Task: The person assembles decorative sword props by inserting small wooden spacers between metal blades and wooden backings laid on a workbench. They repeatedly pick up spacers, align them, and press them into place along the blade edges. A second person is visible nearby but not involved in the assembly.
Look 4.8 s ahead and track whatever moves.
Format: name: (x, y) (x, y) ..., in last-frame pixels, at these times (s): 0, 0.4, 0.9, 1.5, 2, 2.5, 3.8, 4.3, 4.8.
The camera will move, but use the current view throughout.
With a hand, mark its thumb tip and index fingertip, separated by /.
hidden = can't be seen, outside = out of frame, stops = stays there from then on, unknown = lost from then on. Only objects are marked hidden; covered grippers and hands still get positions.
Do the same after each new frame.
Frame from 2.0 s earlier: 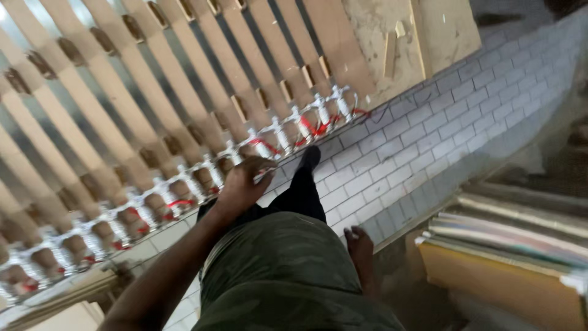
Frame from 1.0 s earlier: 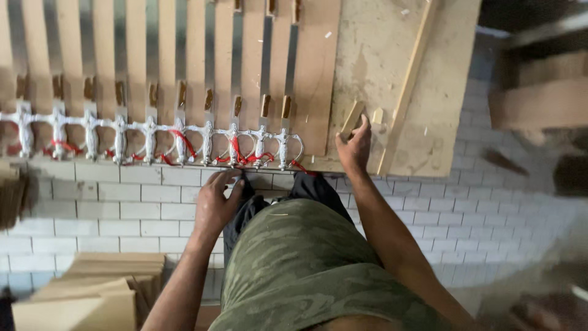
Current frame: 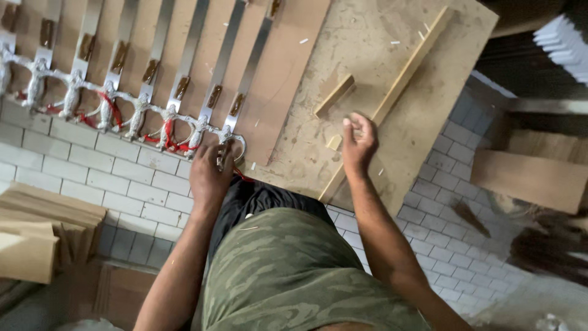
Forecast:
small wooden spacer: (236, 104) (236, 104) (236, 108) (283, 169) (263, 161) (229, 127) (237, 120) stops
left hand: (232, 154)/(225, 146) (236, 120)/(217, 110) (237, 124)/(229, 119) (278, 193)/(269, 182) (258, 179)/(263, 174) (242, 135)/(221, 128) (238, 132)/(230, 130) (238, 129)/(230, 127) (244, 132)/(225, 125)
right hand: (346, 119)/(355, 112) (323, 144)/(327, 133) (324, 148)/(329, 137) (294, 171)/(297, 160) (271, 158)/(260, 153) (238, 116)/(227, 115) (243, 115)/(229, 105) (255, 119)/(238, 112) (258, 117)/(246, 98)

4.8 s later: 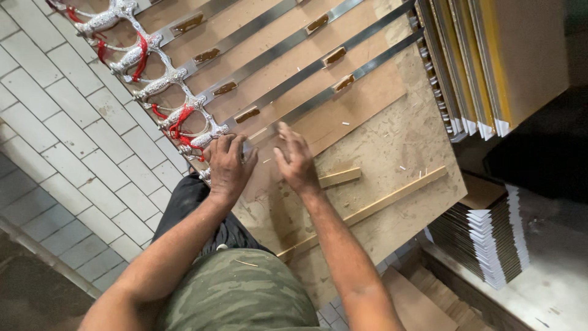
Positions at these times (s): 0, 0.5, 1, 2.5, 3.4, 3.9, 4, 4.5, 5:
small wooden spacer: (343, 83) (343, 83) (354, 80) (350, 84) (350, 85) (350, 85) (350, 85) (355, 80) (352, 80)
left hand: (256, 152)/(245, 136) (308, 140)/(304, 116) (350, 89)/(347, 80) (347, 92)/(347, 79) (348, 91)/(347, 81) (352, 86)/(349, 78) (352, 85)/(350, 77) (354, 83)/(353, 75) (373, 153)/(374, 137)
right hand: (279, 148)/(282, 127) (319, 198)/(335, 185) (327, 203)/(344, 193) (360, 77)/(356, 75) (356, 78)/(361, 78) (357, 77)/(363, 77) (357, 77)/(362, 77) (375, 68)/(377, 65) (330, 216)/(334, 217)

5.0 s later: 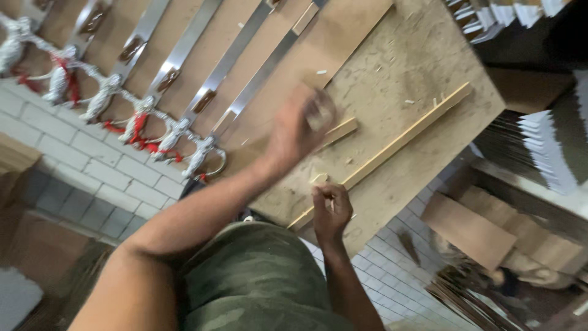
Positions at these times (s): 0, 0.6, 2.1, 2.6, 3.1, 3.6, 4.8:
small wooden spacer: (203, 101) (203, 101) (195, 99) (207, 153) (191, 104) stops
left hand: (336, 114)/(329, 95) outside (185, 114)/(172, 106) (194, 162)/(201, 170) (185, 125)/(157, 108) (185, 121)/(170, 110) (184, 115)/(174, 110)
right hand: (317, 191)/(321, 191) (322, 216)/(323, 218) (271, 169)/(277, 163) (205, 156)/(179, 149) (193, 98)/(183, 89) (196, 98)/(183, 90) (208, 92)/(189, 92)

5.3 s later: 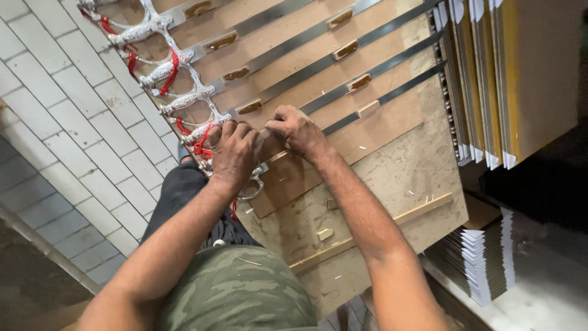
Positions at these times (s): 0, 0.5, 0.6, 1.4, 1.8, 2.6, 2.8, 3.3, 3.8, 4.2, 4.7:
small wooden spacer: (359, 82) (359, 82) (359, 82) (365, 119) (358, 118) (358, 88) (360, 85) (365, 83) (366, 80) (367, 79) (360, 81)
small wooden spacer: (250, 107) (250, 107) (250, 107) (250, 107) (250, 107) (250, 107) (250, 107) (250, 107) (250, 107) (250, 107) (258, 126)
left hand: (261, 138)/(257, 136) (274, 146)/(265, 121) (283, 143)/(276, 117) (365, 118)/(355, 126) (356, 112)/(352, 119) (366, 86)/(367, 75) (368, 82)/(370, 72) (373, 78)/(374, 68) (375, 74)/(375, 64) (374, 78)/(374, 62) (277, 114)/(269, 92)
right hand: (275, 130)/(268, 126) (348, 142)/(363, 129) (358, 150)/(374, 138) (384, 129)/(401, 113) (385, 115)/(384, 100) (368, 83)/(369, 75) (371, 84)/(371, 70) (378, 74)/(383, 68) (375, 68)/(383, 62) (377, 66)/(383, 57) (339, 157)/(351, 148)

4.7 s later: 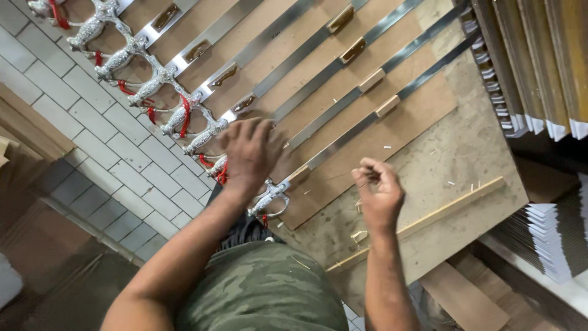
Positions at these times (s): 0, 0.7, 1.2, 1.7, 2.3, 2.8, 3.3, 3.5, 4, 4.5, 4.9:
small wooden spacer: (273, 150) (283, 177) (261, 133) stops
small wooden spacer: (353, 51) (353, 51) (353, 51) (353, 51) (353, 51) (353, 51) (353, 51) (353, 51) (353, 51) (344, 71) (313, 135)
left hand: (284, 139)/(273, 120) (271, 182)/(277, 184) (252, 150)/(234, 132) (253, 144)/(242, 134) (250, 140)/(245, 136) (251, 141)/(246, 136) (251, 140)/(246, 137) (252, 140)/(246, 135) (267, 148)/(249, 120) (329, 99)/(316, 80) (313, 142)/(310, 143)
right hand: (355, 171)/(366, 160) (291, 183)/(279, 173) (271, 131)/(264, 121) (274, 129)/(260, 122) (273, 126)/(260, 121) (267, 118)/(270, 100) (263, 123)/(264, 99) (262, 123)/(263, 96) (330, 69)/(376, 29) (327, 77)/(388, 27) (307, 151)/(347, 115)

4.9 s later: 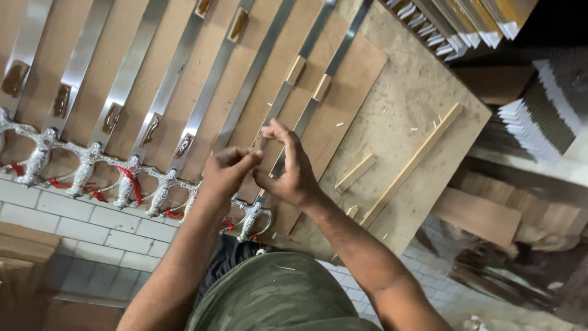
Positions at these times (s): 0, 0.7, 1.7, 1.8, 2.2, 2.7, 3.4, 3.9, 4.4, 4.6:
small wooden spacer: (260, 145) (266, 66) (261, 56) (261, 58) (259, 56) (261, 50) stops
small wooden spacer: (184, 145) (184, 145) (184, 145) (184, 145) (184, 145) (182, 145) (245, 231) (177, 223) (178, 150) (177, 151)
left hand: (259, 156)/(258, 157) (183, 169)/(197, 158) (176, 177)/(188, 170) (176, 178)/(189, 171) (175, 183)/(176, 174) (188, 159)/(174, 147) (234, 255)/(240, 251) (158, 245)/(170, 241) (34, 239)/(52, 231) (25, 243)/(43, 236)
right hand: (254, 170)/(272, 124) (255, 76)/(273, 43) (250, 64)/(262, 33) (251, 64)/(262, 32) (247, 67)/(261, 28) (285, 185)/(302, 161) (251, 290)/(262, 264) (158, 271)/(168, 249) (159, 169)/(165, 145) (157, 169)/(162, 144)

